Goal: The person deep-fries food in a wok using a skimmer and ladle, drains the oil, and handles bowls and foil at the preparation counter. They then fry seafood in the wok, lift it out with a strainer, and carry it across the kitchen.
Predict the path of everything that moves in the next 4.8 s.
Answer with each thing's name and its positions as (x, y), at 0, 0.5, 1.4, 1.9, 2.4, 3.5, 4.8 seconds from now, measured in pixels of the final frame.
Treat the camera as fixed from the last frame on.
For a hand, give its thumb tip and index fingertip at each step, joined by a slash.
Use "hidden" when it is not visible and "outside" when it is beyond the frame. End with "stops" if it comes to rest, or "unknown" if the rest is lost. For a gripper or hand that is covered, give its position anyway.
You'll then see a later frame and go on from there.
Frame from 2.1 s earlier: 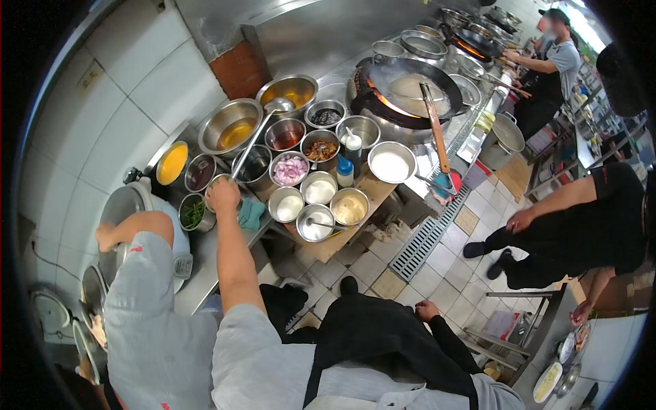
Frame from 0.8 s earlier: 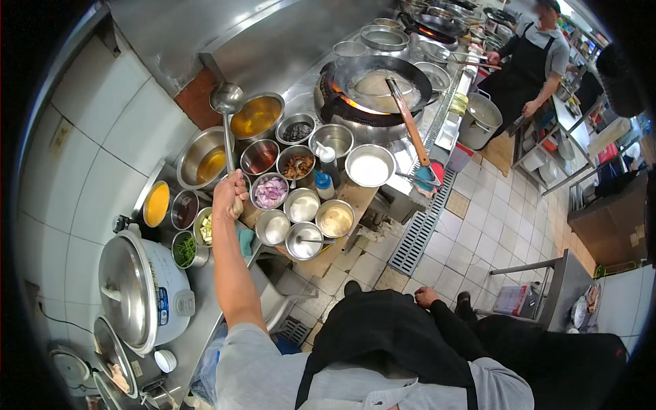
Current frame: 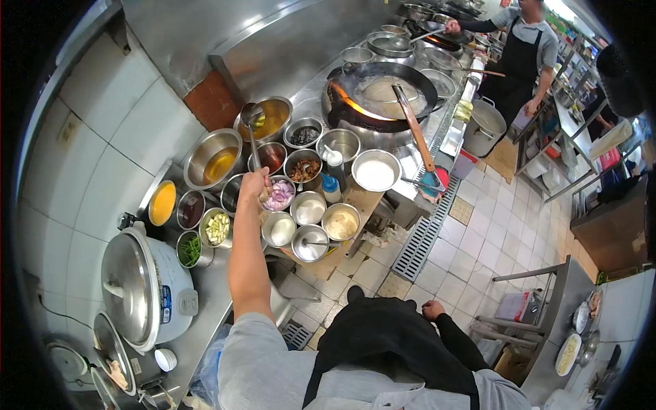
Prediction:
steel ladle with wooden grip: (253, 143) (251, 138) (217, 159) (197, 171) (247, 131) (468, 99) (463, 97)
left hand: (266, 168)/(265, 176) (247, 144)/(244, 150) (211, 171)/(210, 178) (222, 205)/(223, 211) (248, 157)/(256, 156) (437, 158)/(420, 147) (462, 128)/(462, 131)
right hand: (422, 310)/(421, 308) (423, 310)/(424, 310) (425, 309)/(424, 309) (427, 308)/(426, 308) (441, 298)/(439, 297) (473, 119)/(472, 121) (462, 106)/(470, 110)

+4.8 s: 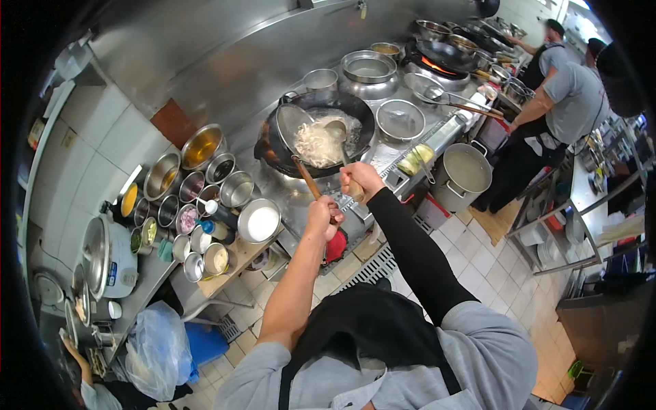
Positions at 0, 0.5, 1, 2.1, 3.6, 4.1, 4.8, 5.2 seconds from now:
steel ladle with wooden grip: (344, 156) (336, 144) (343, 147) (336, 145) (353, 162) (347, 150) (370, 167) (370, 147)
wire skimmer with wooden handle: (298, 161) (296, 161) (297, 154) (305, 163) (285, 159) (278, 143) (274, 147) (265, 138)
left hand: (333, 197)/(329, 202) (313, 189)/(317, 186) (319, 192)/(321, 189) (316, 201)/(323, 200) (301, 200)/(306, 197) (295, 195)/(297, 192) (291, 192)/(285, 196) (283, 191)/(279, 194)
right hand: (342, 167)/(348, 174) (344, 173)/(346, 173) (364, 189)/(367, 168) (351, 195)/(355, 173) (370, 218)/(373, 191) (359, 200)/(361, 178) (377, 208)/(382, 184) (381, 190)/(387, 169)

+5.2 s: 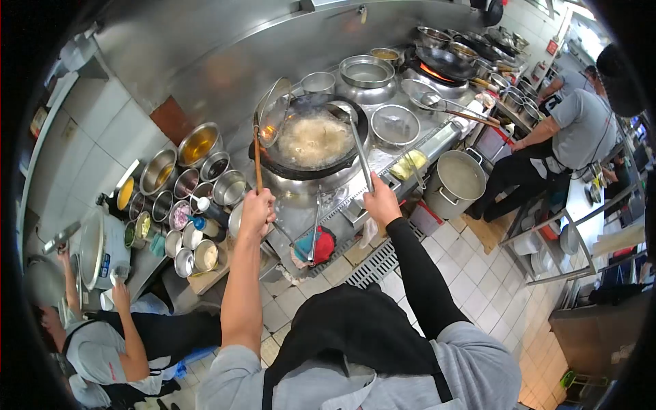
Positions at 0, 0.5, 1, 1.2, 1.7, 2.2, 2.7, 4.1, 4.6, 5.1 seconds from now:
steel ladle with wooden grip: (360, 150) (350, 160) (338, 164) (329, 153) (326, 154) (320, 162) (321, 159) (323, 157) (315, 170) (367, 153)
wire skimmer with wooden handle: (257, 138) (280, 153) (294, 167) (298, 167) (287, 164) (286, 170) (283, 171) (275, 169) (258, 160) (251, 133)
left hand: (271, 191)/(267, 194) (309, 199)/(304, 203) (312, 192)/(317, 192) (308, 190)/(314, 187) (299, 195)/(305, 192) (297, 204)/(304, 200) (294, 207)/(299, 204) (283, 213)/(289, 209) (274, 205)/(276, 201) (265, 195)/(261, 188)
right hand: (369, 193)/(376, 173) (348, 181)/(350, 178) (336, 184)/(341, 182) (336, 181)/(338, 168) (342, 196)/(346, 176) (334, 199)/(338, 179) (338, 196)/(340, 176) (344, 198)/(345, 175) (342, 214)/(342, 191) (383, 197)/(387, 174)

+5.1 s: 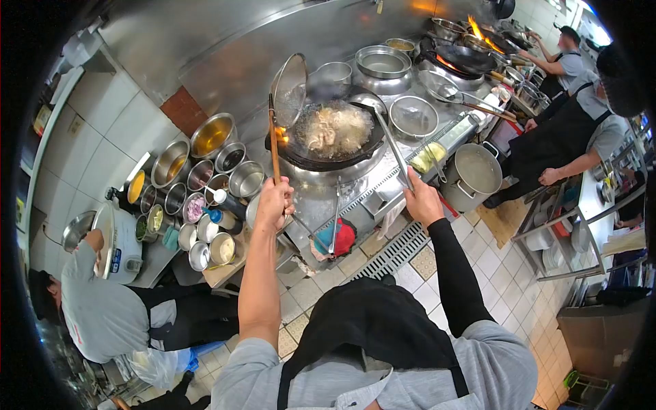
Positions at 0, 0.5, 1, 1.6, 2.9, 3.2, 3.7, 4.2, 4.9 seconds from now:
steel ladle with wooden grip: (393, 146) (387, 145) (397, 151) (402, 154) (398, 145) (395, 146) (360, 128) (352, 136) (350, 139)
wire skimmer with wooden handle: (274, 123) (329, 121) (333, 119) (337, 134) (296, 117) (289, 120) (300, 134) (302, 148) (291, 150)
left hand: (289, 187)/(285, 180) (324, 186)/(319, 178) (322, 189)/(319, 180) (320, 201)/(320, 199) (297, 192)/(296, 189) (296, 190)/(294, 187) (325, 182)/(324, 184) (322, 176)/(323, 175) (310, 188)/(311, 185)
right hand: (408, 190)/(412, 168) (412, 177)/(405, 159) (433, 189)/(422, 167) (441, 192)/(427, 172) (435, 192)/(429, 169) (420, 186)/(416, 167) (359, 141)/(362, 148) (361, 156)/(361, 149) (368, 178)/(372, 158)

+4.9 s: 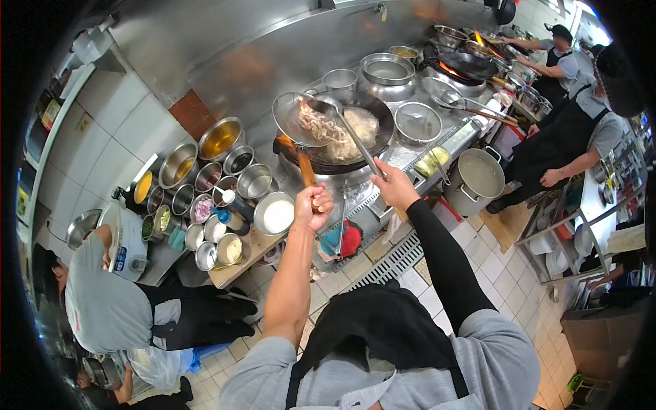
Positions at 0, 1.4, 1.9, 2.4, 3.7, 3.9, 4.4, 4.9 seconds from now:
steel ladle with wooden grip: (358, 141) (407, 153) (394, 157) (381, 148) (340, 221) (351, 219) (358, 209) (344, 211)
wire skimmer with wooden handle: (301, 151) (317, 139) (289, 129) (284, 129) (323, 125) (335, 127) (325, 131) (296, 129)
left hand: (319, 188)/(320, 185) (322, 206)/(320, 199) (305, 193)/(301, 185) (298, 207)/(293, 197) (337, 195)/(332, 185) (350, 187)/(346, 180) (349, 210)/(344, 200) (332, 211)/(326, 201)
right hand: (376, 178)/(379, 160) (414, 192)/(422, 176) (405, 201)/(408, 193) (396, 199)/(400, 180) (356, 247)/(364, 239) (382, 239)/(389, 230) (415, 242)/(417, 235) (378, 255)/(375, 248)

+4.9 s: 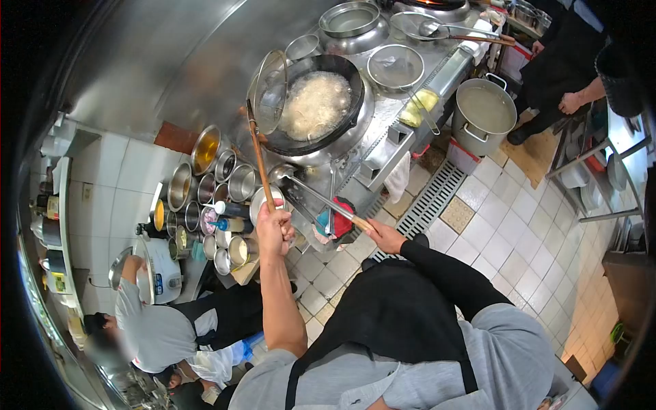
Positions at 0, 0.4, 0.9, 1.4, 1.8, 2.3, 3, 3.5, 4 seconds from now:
steel ladle with wooden grip: (318, 196) (314, 199) (306, 208) stops
wire skimmer with wooden handle: (253, 126) (261, 122) (299, 116) (303, 132) stops
white cloth: (397, 179) (397, 179) (397, 179) (397, 179) (397, 179) (397, 179) (407, 190) (403, 191) (400, 175)
left hand: (285, 213)/(280, 203) (292, 206)/(286, 196) (312, 177)/(301, 172) (319, 197)/(302, 190) (315, 224)/(305, 210) (388, 212)/(390, 216) (421, 218)/(419, 227) (415, 228)/(412, 235) (374, 277)/(384, 266)
right hand: (368, 231)/(367, 223) (355, 228)/(349, 230) (369, 225)/(370, 225) (441, 265)/(443, 271) (436, 279)/(439, 279) (432, 272)/(432, 272) (448, 251)/(445, 256) (407, 223)/(410, 223) (415, 269)/(422, 274)

